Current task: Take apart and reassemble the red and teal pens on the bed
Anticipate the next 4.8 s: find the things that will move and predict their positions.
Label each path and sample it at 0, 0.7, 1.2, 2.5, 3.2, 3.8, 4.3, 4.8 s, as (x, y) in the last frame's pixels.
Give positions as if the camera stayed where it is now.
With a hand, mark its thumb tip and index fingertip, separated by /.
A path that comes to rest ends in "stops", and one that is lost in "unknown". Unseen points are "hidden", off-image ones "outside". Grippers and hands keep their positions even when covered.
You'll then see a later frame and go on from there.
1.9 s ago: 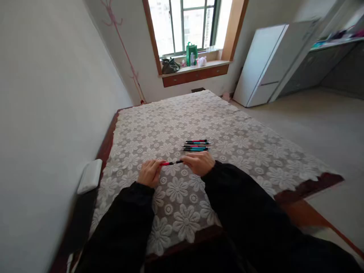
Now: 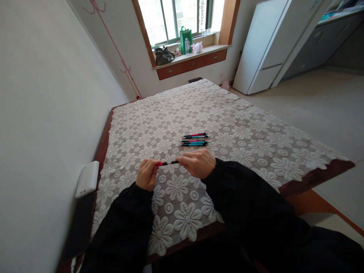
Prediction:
red pen: (159, 164) (161, 164) (160, 161) (172, 168) (181, 163) (193, 151) (193, 150) (183, 154)
teal pen: (180, 161) (181, 162) (187, 154) (181, 158) (181, 161) (192, 149) (191, 148) (184, 151)
teal pen: (194, 144) (194, 144) (194, 144) (194, 144) (194, 144) (194, 144) (192, 145) (186, 149)
left hand: (157, 167)/(162, 165) (158, 167)/(165, 163) (156, 164)/(162, 158) (164, 171)/(165, 163) (163, 169)/(166, 166) (163, 170)/(168, 168) (164, 170)/(168, 170) (167, 171)/(170, 167)
right hand: (179, 163)/(177, 161) (180, 164)/(178, 162) (189, 156)/(183, 154) (182, 160)/(177, 157) (183, 163)/(180, 161) (194, 151)/(189, 148) (191, 151)/(189, 145) (182, 155)/(176, 149)

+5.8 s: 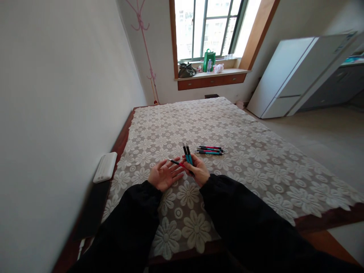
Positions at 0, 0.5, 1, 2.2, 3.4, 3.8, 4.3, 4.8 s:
red pen: (181, 165) (186, 161) (187, 160) (181, 167) (180, 165) (180, 165) (171, 173) (180, 164)
teal pen: (188, 159) (192, 155) (194, 154) (189, 162) (189, 162) (190, 164) (185, 173) (190, 164)
teal pen: (191, 158) (195, 154) (197, 153) (190, 161) (191, 161) (192, 163) (187, 171) (192, 164)
left hand: (169, 161)/(180, 160) (165, 159)/(179, 158) (156, 156)/(169, 152) (145, 155)/(161, 148) (145, 155)/(160, 148) (148, 155)/(165, 149) (159, 156)/(176, 155) (154, 156)/(174, 153)
right hand: (184, 163)/(183, 158) (187, 158)/(188, 154) (189, 158)/(189, 154) (180, 168)/(186, 167) (180, 166)/(187, 168) (181, 167)/(187, 169) (175, 179)/(175, 173) (181, 167)/(188, 170)

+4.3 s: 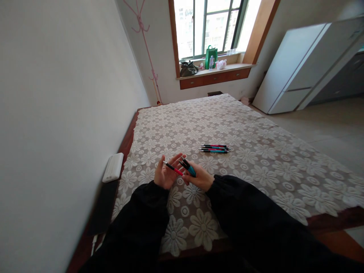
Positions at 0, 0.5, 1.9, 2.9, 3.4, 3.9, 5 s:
red pen: (176, 171) (185, 163) (181, 172) (180, 172) (182, 170) (181, 166) (178, 173)
teal pen: (190, 171) (194, 163) (188, 170) (188, 171) (186, 171) (186, 165) (184, 170)
teal pen: (192, 170) (196, 162) (190, 169) (190, 170) (188, 169) (190, 165) (187, 169)
left hand: (163, 155)/(180, 154) (159, 155)/(178, 152) (161, 156)/(180, 153) (158, 155)/(177, 152) (159, 156)/(177, 152) (177, 162)/(181, 157) (187, 174)/(191, 166)
right hand: (180, 178)/(180, 172) (186, 165)/(193, 168) (181, 177)/(184, 176) (181, 176)/(177, 170) (183, 175)/(179, 166) (183, 169)/(182, 167) (182, 181)/(175, 175)

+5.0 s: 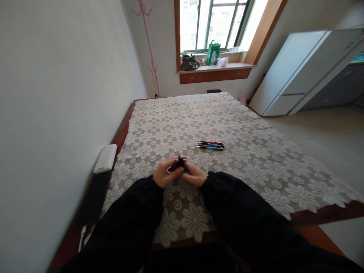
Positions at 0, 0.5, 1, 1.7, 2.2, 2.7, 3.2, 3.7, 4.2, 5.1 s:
red pen: (174, 168) (172, 171) (160, 164) (166, 170) (169, 171) (171, 172) (169, 171) hidden hidden hidden
teal pen: (180, 165) (180, 167) (163, 163) (168, 167) (171, 168) (175, 170) (173, 168) hidden hidden hidden
teal pen: (183, 164) (183, 167) (165, 161) (170, 165) (173, 167) (176, 169) (175, 167) hidden hidden hidden
bunch of red and teal pens: (211, 146) (211, 146) (211, 146) (208, 148) (197, 150) (180, 163) (177, 165) stops
left hand: (183, 169)/(187, 161) (184, 173)/(188, 167) (162, 149)/(165, 153) (167, 154)/(172, 153) (172, 155)/(177, 152) (177, 156)/(181, 155) (172, 154)/(176, 150) (179, 162)/(183, 155) (183, 166)/(187, 159) (183, 167)/(186, 161)
right hand: (177, 175)/(171, 170) (175, 178)/(171, 178) (188, 158)/(185, 157) (210, 152)/(208, 147) (193, 153)/(192, 152) (179, 168)/(176, 163) (175, 174)/(174, 168) (177, 171)/(174, 161) (177, 170)/(177, 169) (177, 171)/(180, 173)

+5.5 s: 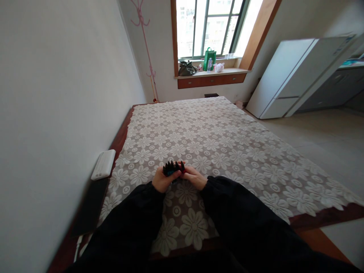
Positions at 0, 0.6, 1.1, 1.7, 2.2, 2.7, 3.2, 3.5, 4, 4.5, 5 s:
left hand: (181, 172)/(184, 166) (181, 171)/(185, 166) (181, 170)/(185, 167) (181, 170)/(186, 166) (179, 168)/(185, 165) (181, 170)/(185, 167) (183, 174)/(186, 170) (184, 175)/(186, 171) (185, 178)/(188, 172) (182, 171)/(184, 169) (171, 160)/(172, 158)
right hand: (178, 174)/(172, 174) (176, 175)/(176, 180) (176, 176)/(184, 181) (176, 178)/(183, 182) (178, 175)/(181, 182) (176, 180)/(182, 184) (176, 183)/(173, 182) (176, 185)/(174, 181) (176, 186)/(173, 181) (176, 186)/(170, 180) (175, 180)/(171, 179)

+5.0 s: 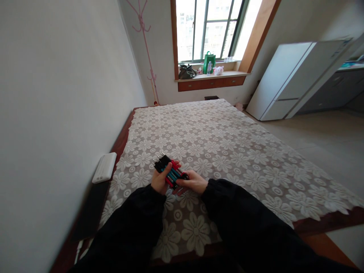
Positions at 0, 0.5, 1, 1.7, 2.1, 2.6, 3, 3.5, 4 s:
red pen: (168, 180) (161, 173) (159, 173) (145, 169) (158, 171) (167, 177) hidden hidden hidden
bunch of red and teal pens: (172, 172) (167, 168) (165, 168) (148, 161) (164, 166) (174, 174) (173, 173) (163, 168) (169, 167)
left hand: (172, 163)/(173, 161) (161, 158)/(162, 156) (158, 157)/(158, 156) (141, 156)/(142, 154) (156, 159)/(158, 156) (169, 163)/(171, 158) (171, 163)/(173, 160) (158, 159)/(159, 155) (167, 162)/(167, 160)
right hand: (176, 183)/(172, 182) (177, 179)/(175, 180) (177, 178)/(176, 179) (180, 175)/(179, 173) (186, 164)/(183, 162) (184, 165)/(184, 164) (179, 172)/(181, 169) (177, 185)/(174, 170) (182, 170)/(183, 163)

